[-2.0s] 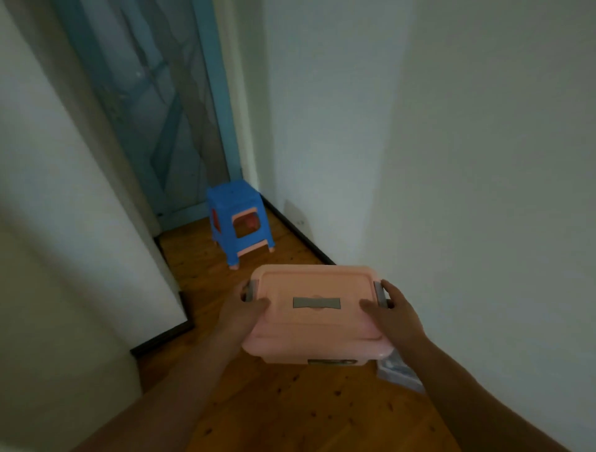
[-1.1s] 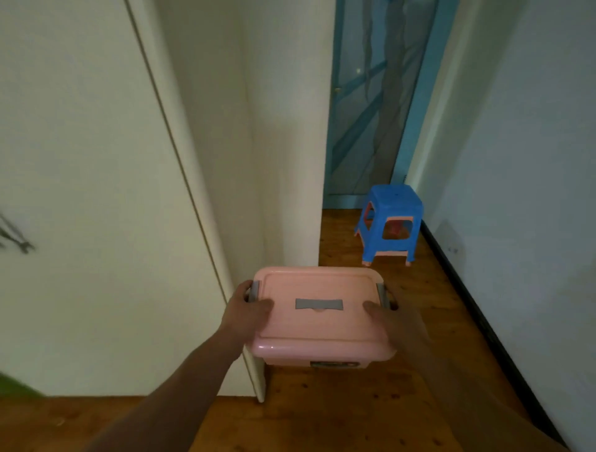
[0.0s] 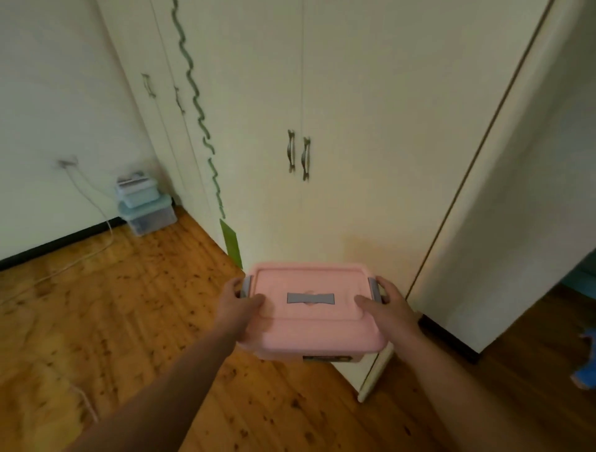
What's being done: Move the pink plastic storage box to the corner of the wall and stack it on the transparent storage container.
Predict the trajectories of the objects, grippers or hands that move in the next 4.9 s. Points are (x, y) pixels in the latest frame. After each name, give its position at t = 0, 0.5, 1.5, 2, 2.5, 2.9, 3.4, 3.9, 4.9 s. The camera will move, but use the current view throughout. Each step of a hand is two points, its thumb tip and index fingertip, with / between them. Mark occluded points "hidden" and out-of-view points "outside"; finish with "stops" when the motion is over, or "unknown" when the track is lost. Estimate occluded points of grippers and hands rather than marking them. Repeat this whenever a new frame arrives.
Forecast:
pink plastic storage box: (311, 308) (217, 265) (148, 204) (140, 182) (100, 163) (79, 151) (89, 135) (98, 121) (76, 110)
left hand: (262, 294)/(244, 277) (173, 260)/(155, 250) (106, 213)/(86, 212) (101, 194)/(79, 193) (66, 174)/(48, 173) (47, 159)/(29, 158) (61, 143)/(47, 143) (72, 128)/(59, 129) (58, 116)/(48, 118)
right hand: (356, 294)/(372, 275) (263, 245)/(280, 230) (181, 187)/(192, 176) (168, 169)/(175, 162) (130, 153)/(140, 147) (109, 143)/(121, 137) (113, 128)/(123, 124) (118, 116)/(126, 113) (97, 108)/(106, 105)

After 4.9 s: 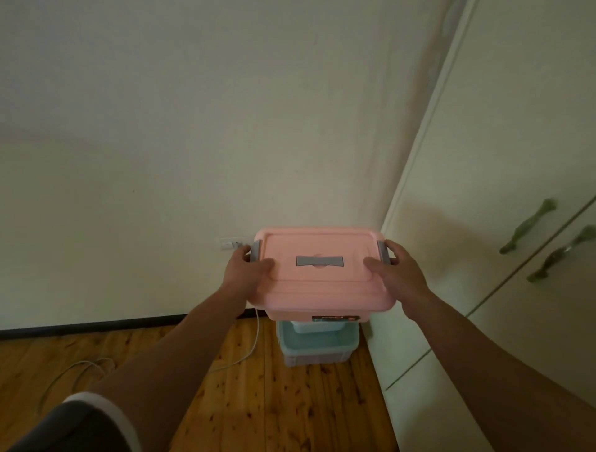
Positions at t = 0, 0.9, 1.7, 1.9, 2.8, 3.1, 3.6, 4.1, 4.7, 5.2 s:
pink plastic storage box: (320, 271) (325, 238) (321, 266) (322, 270) (323, 266) stops
left hand: (271, 259)/(251, 245) (293, 219)/(281, 219) (294, 246)/(289, 248) (296, 249)/(290, 251) (293, 243)/(283, 244) (292, 234)/(282, 235) (290, 212)/(282, 212) (295, 189)/(291, 187) (327, 180)/(322, 178) (357, 203)/(352, 199)
right hand: (365, 257)/(382, 239) (357, 219)/(363, 210) (347, 243)/(348, 241) (347, 247)/(349, 245) (350, 244)/(353, 247) (351, 237)/(356, 239) (349, 218)/(358, 217) (347, 195)/(357, 193) (373, 189)/(383, 184) (403, 214)/(410, 208)

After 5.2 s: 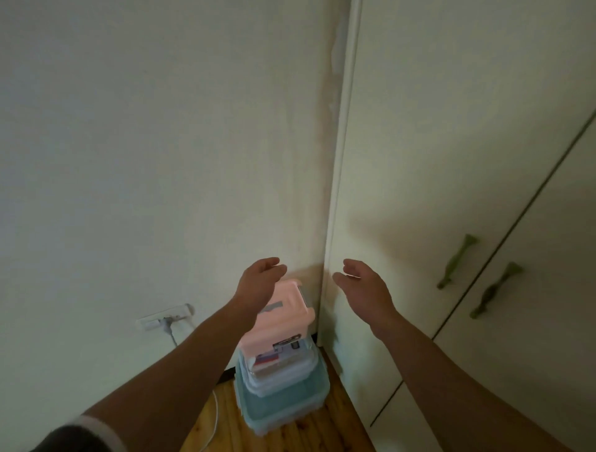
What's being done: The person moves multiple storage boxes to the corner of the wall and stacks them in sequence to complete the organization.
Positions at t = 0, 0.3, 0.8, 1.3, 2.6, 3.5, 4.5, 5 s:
left hand: (283, 266)/(279, 258) (313, 284)/(311, 274) (382, 359)/(385, 340) outside unknown
right hand: (336, 270)/(343, 258) (361, 299)/(372, 285) (428, 418)/(451, 398) outside unknown

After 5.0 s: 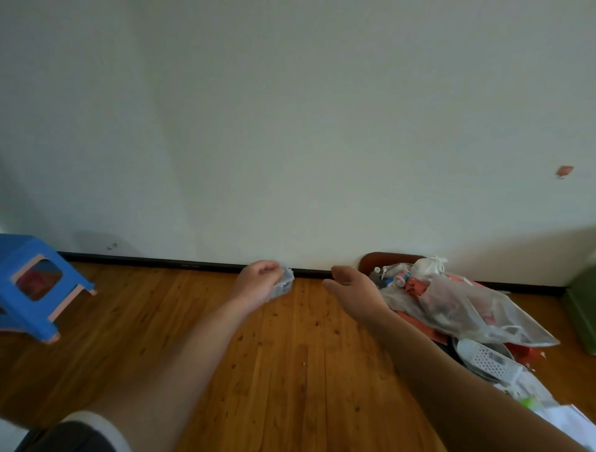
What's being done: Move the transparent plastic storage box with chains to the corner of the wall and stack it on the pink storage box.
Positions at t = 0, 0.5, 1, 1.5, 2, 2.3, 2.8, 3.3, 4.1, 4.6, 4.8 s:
transparent plastic box with chains: (283, 282) (283, 282) (283, 282) (283, 282) (283, 282) (283, 282) (283, 282) (270, 282) (269, 287) stops
left hand: (281, 266)/(280, 262) (292, 216)/(289, 215) (287, 196)/(281, 197) (271, 177)/(268, 179) (263, 190)/(262, 191) (264, 215)/(262, 216) (259, 248)/(255, 247) (257, 267)/(254, 266) (257, 278)/(246, 282) stops
right hand: (325, 278)/(332, 263) (325, 217)/(328, 211) (311, 195)/(311, 194) (293, 176)/(294, 176) (283, 186)/(284, 187) (283, 210)/(284, 209) (279, 241)/(280, 240) (278, 261)/(280, 257) (279, 270)/(288, 266) (280, 273)/(286, 269) (280, 275)/(286, 269)

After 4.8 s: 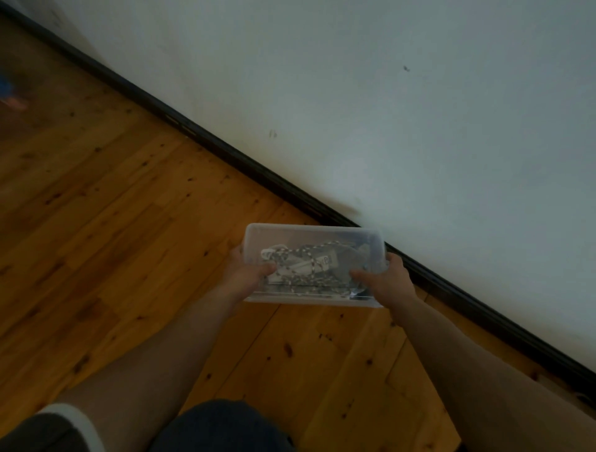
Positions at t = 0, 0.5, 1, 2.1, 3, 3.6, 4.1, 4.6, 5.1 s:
transparent plastic box with chains: (315, 265) (310, 263) (297, 247) hidden hidden hidden hidden hidden hidden
left hand: (275, 265)/(254, 246) (266, 261)/(238, 243) (238, 243)/(201, 226) unknown
right hand: (350, 272)/(379, 255) (346, 270)/(377, 252) (346, 243)/(386, 222) unknown

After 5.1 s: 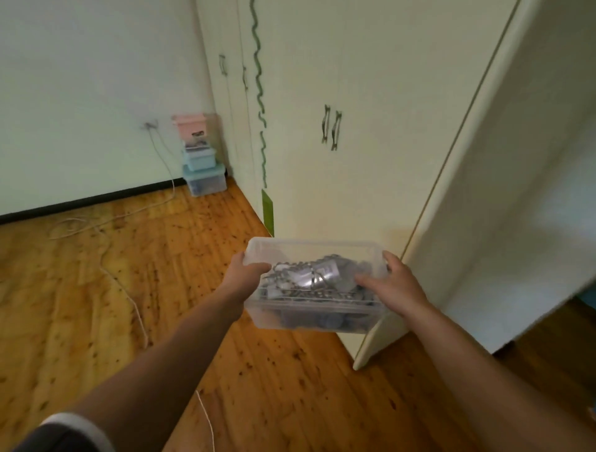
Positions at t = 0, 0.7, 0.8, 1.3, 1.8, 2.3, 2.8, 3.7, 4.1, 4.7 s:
transparent plastic box with chains: (316, 284) (283, 229) (277, 225) (244, 196) (214, 168) (203, 146) (201, 133) (178, 111) (181, 104) (186, 92)
left hand: (267, 263)/(250, 253) (237, 219)/(217, 220) (232, 214)/(211, 216) (201, 187)/(184, 189) (175, 159)/(160, 162) (172, 139)/(157, 141) (173, 127)/(161, 129) (154, 104)/(146, 107) (159, 97)/(150, 99) (166, 85)/(158, 88)
right hand: (353, 274)/(368, 255) (312, 200)/(318, 191) (304, 196)/(310, 188) (267, 171)/(275, 165) (234, 148)/(243, 143) (222, 130)/(228, 126) (217, 119)/(223, 116) (192, 98)/(199, 99) (193, 93)/(199, 93) (197, 81)/(203, 82)

